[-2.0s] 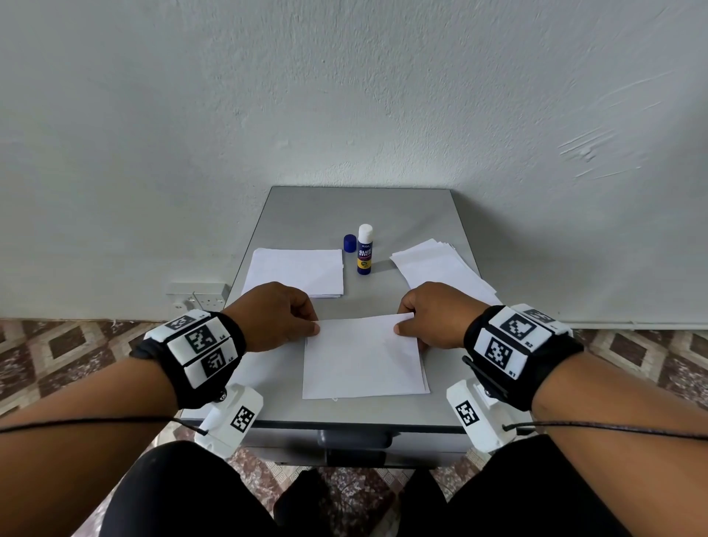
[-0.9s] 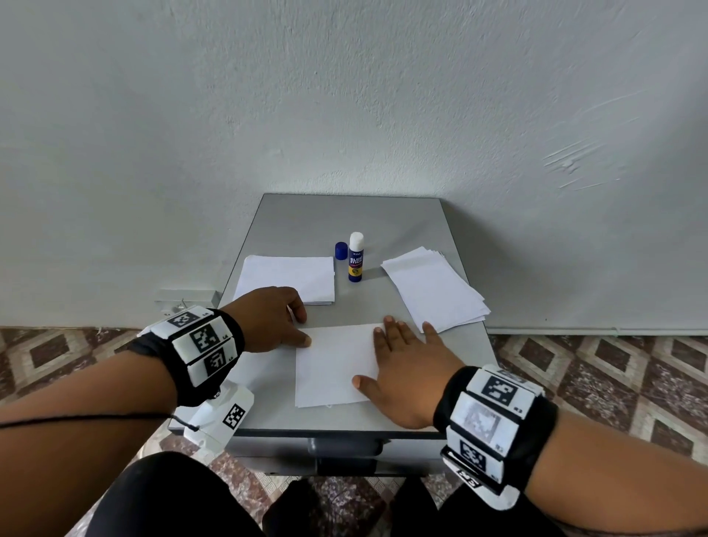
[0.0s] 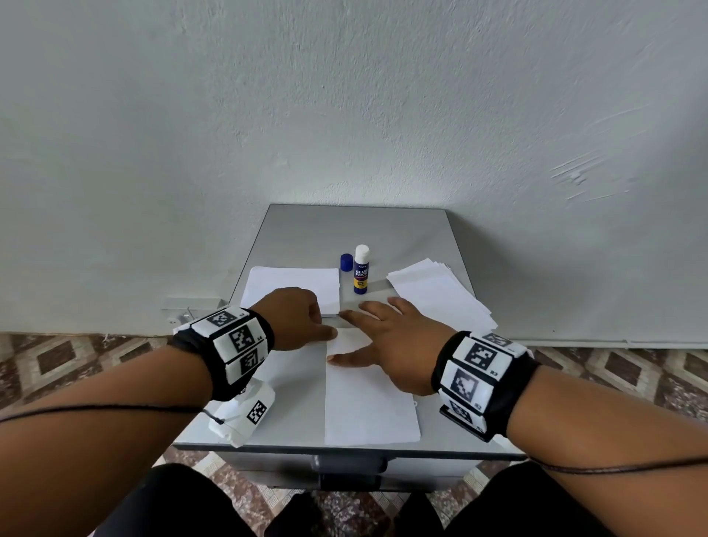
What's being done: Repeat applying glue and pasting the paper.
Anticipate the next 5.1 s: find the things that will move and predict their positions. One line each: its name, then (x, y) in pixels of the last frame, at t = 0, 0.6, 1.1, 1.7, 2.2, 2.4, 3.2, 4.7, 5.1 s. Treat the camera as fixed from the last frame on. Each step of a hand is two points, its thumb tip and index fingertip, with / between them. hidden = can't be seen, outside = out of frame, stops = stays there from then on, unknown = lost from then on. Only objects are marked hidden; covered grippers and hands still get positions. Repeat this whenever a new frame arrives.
white paper sheet: (370, 386) (373, 386) (363, 387) (359, 379) (364, 382) (363, 383) (325, 329) (328, 285) (328, 285)
left hand: (336, 329)/(316, 323) (336, 333)/(314, 324) (327, 325)/(305, 320) (324, 340)/(303, 329) (339, 358)/(324, 331) (333, 352)/(315, 337) (279, 292)/(284, 293) (369, 273)/(354, 260) (369, 272)/(355, 264)
right hand: (393, 356)/(324, 353) (374, 377)/(388, 331) (384, 380)/(322, 365) (368, 396)/(378, 340) (384, 397)/(399, 341) (383, 396)/(398, 341) (387, 365)/(403, 313) (436, 306)/(469, 286) (450, 290)/(466, 287)

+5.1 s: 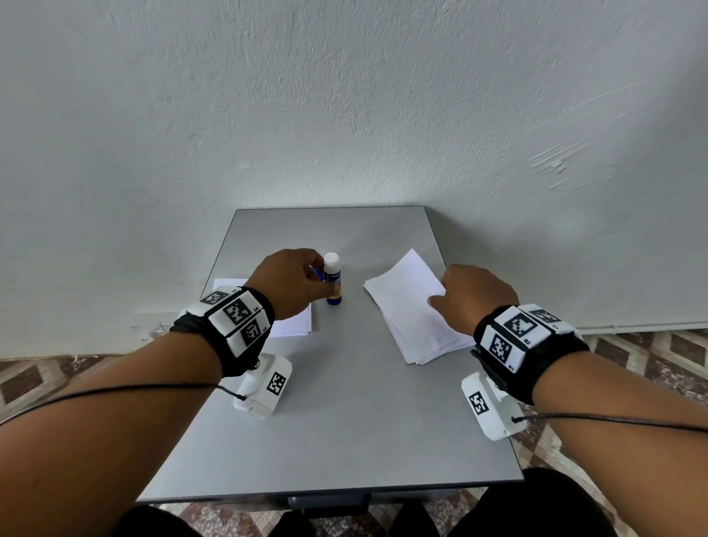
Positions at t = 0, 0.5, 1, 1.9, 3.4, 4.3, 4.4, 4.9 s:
glue stick: (333, 279) (268, 261) (323, 322) (335, 337) (302, 348) (287, 329) (296, 326) (302, 344)
white paper sheet: (414, 304) (373, 393) (334, 414) (333, 422) (317, 408) (326, 393) (321, 386) (327, 396)
left hand: (340, 284)/(326, 275) (275, 259)/(269, 260) (335, 322)/(315, 321) (344, 337)/(330, 335) (315, 345)/(296, 346) (301, 323)/(284, 327) (309, 323)/(289, 328) (314, 339)/(298, 340)
right hand: (430, 296)/(448, 292) (387, 376)/(415, 378) (370, 396)/(364, 380) (369, 394)/(364, 383) (340, 402)/(337, 381) (345, 401)/(327, 375) (347, 397)/(332, 373) (338, 395)/(331, 371)

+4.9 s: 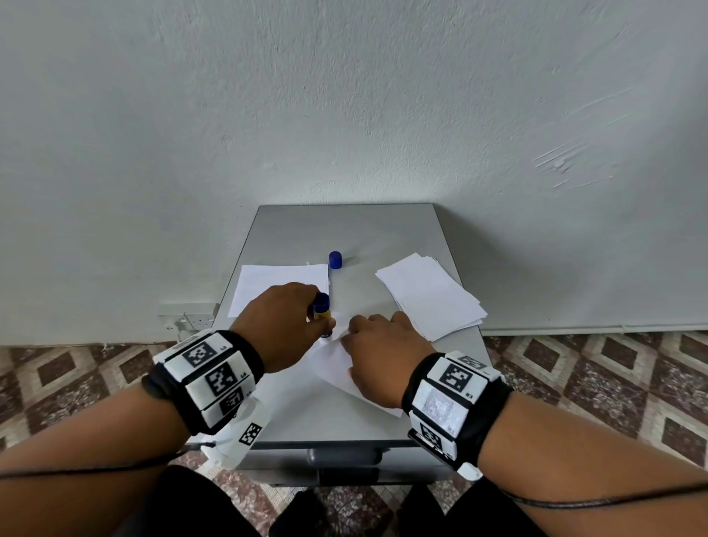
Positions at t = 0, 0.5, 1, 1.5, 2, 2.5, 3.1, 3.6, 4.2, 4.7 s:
glue stick: (323, 316) (325, 316) (294, 311) (320, 300) (359, 290) (290, 314) (306, 250) (343, 260) stops
white paper sheet: (343, 367) (345, 367) (349, 366) (337, 351) (339, 352) (333, 351) (350, 356) (349, 365) (357, 376) (357, 376)
white paper sheet: hidden hidden hidden hidden hidden hidden hidden (430, 293) (430, 293) (413, 291)
left hand: (333, 314)/(319, 314) (335, 315)/(323, 317) (302, 310)/(294, 319) (330, 299)/(320, 303) (365, 290)/(348, 292) (297, 312)/(291, 321) (310, 253)/(313, 243) (345, 264)/(336, 252) (331, 270)/(321, 246) (285, 272)/(276, 253)
right hand: (353, 364)/(347, 345) (355, 362)/(341, 338) (361, 362)/(356, 339) (359, 363)/(358, 341) (360, 362)/(359, 341) (359, 364)/(357, 338) (363, 367)/(373, 343) (376, 388)/(363, 371) (393, 302)/(403, 284) (405, 299)/(436, 280)

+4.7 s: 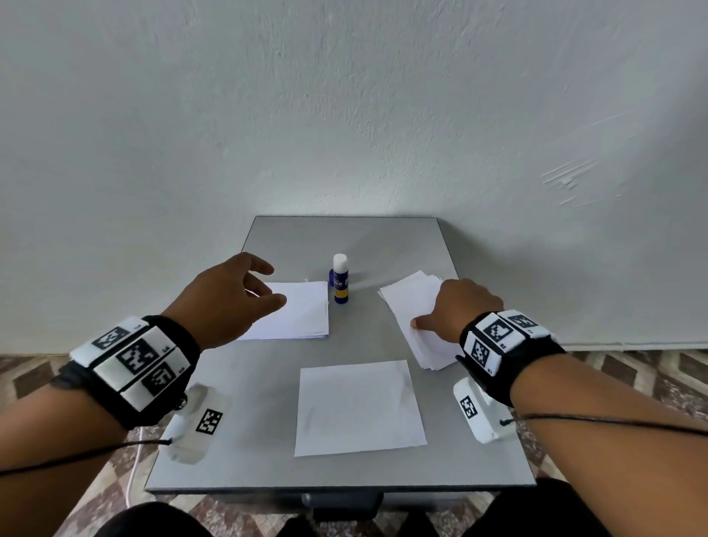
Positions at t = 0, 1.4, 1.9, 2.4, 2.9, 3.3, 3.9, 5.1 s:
white paper sheet: (418, 314) (385, 349) (360, 410) (361, 410) (360, 411) (360, 411) (354, 415) (365, 408)
left hand: (283, 294)/(274, 273) (354, 300)/(348, 295) (312, 371)/(307, 374) (313, 373)/(303, 378) (314, 375)/(300, 378) (319, 381)/(300, 362) (317, 381)/(298, 362) (332, 386)/(339, 346)
right hand: (410, 323)/(442, 301) (369, 304)/(380, 312) (394, 366)/(398, 368) (395, 367)/(397, 368) (394, 366)/(397, 364) (394, 370)/(398, 355) (373, 430)/(392, 370) (375, 402)/(381, 348)

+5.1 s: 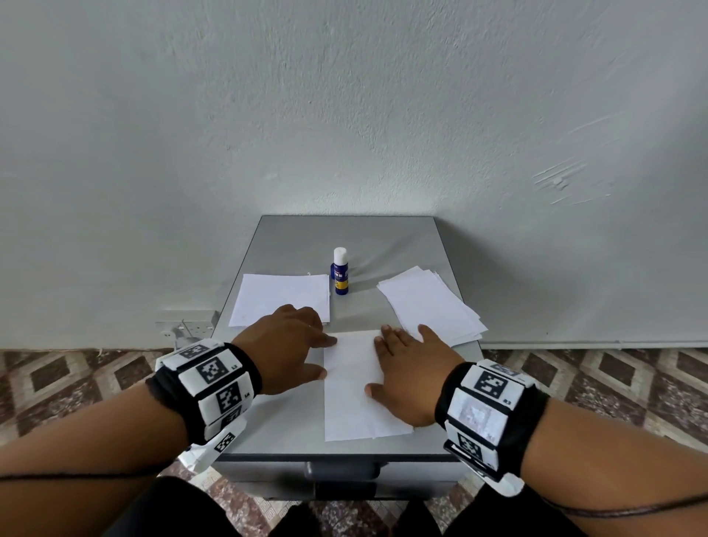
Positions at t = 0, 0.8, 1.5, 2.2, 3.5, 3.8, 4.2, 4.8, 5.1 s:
white paper sheet: (362, 385) (351, 373) (349, 373) (348, 378) (354, 376) (304, 315) (286, 287) (310, 278) (310, 278)
left hand: (332, 367)/(339, 332) (328, 367)/(335, 333) (328, 366)/(333, 334) (319, 375)/(323, 339) (315, 339)/(311, 343) (262, 292)/(266, 295) (253, 273)/(255, 275) (330, 273)/(318, 255) (347, 277)/(336, 266)
right hand: (371, 381)/(378, 334) (368, 368)/(334, 346) (378, 390)/(374, 339) (369, 422)/(380, 359) (380, 408)/(382, 357) (380, 345)/(386, 316) (424, 297)/(435, 280) (417, 314)/(451, 293) (419, 317)/(450, 295)

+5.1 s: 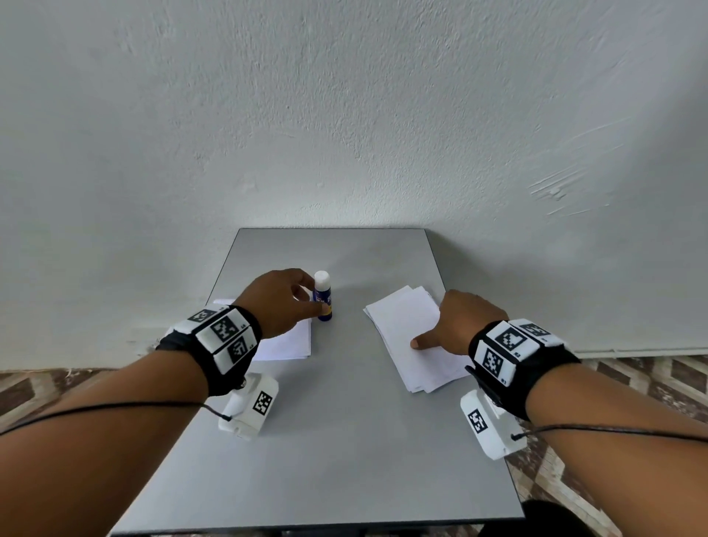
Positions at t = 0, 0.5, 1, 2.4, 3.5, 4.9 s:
glue stick: (323, 296) (324, 295) (304, 279) (349, 348) (305, 345) (245, 367)
white paper sheet: (412, 334) (411, 333) (414, 327) (345, 447) (326, 437) (340, 421)
left hand: (330, 304)/(317, 290) (330, 299)/(320, 290) (307, 284)/(297, 279) (358, 353)/(342, 346) (317, 347)/(300, 345) (254, 367)/(245, 376)
right hand: (410, 346)/(444, 320) (409, 346)/(440, 322) (419, 300)/(441, 315) (365, 423)/(361, 396) (352, 430)/(349, 397) (358, 437)/(382, 408)

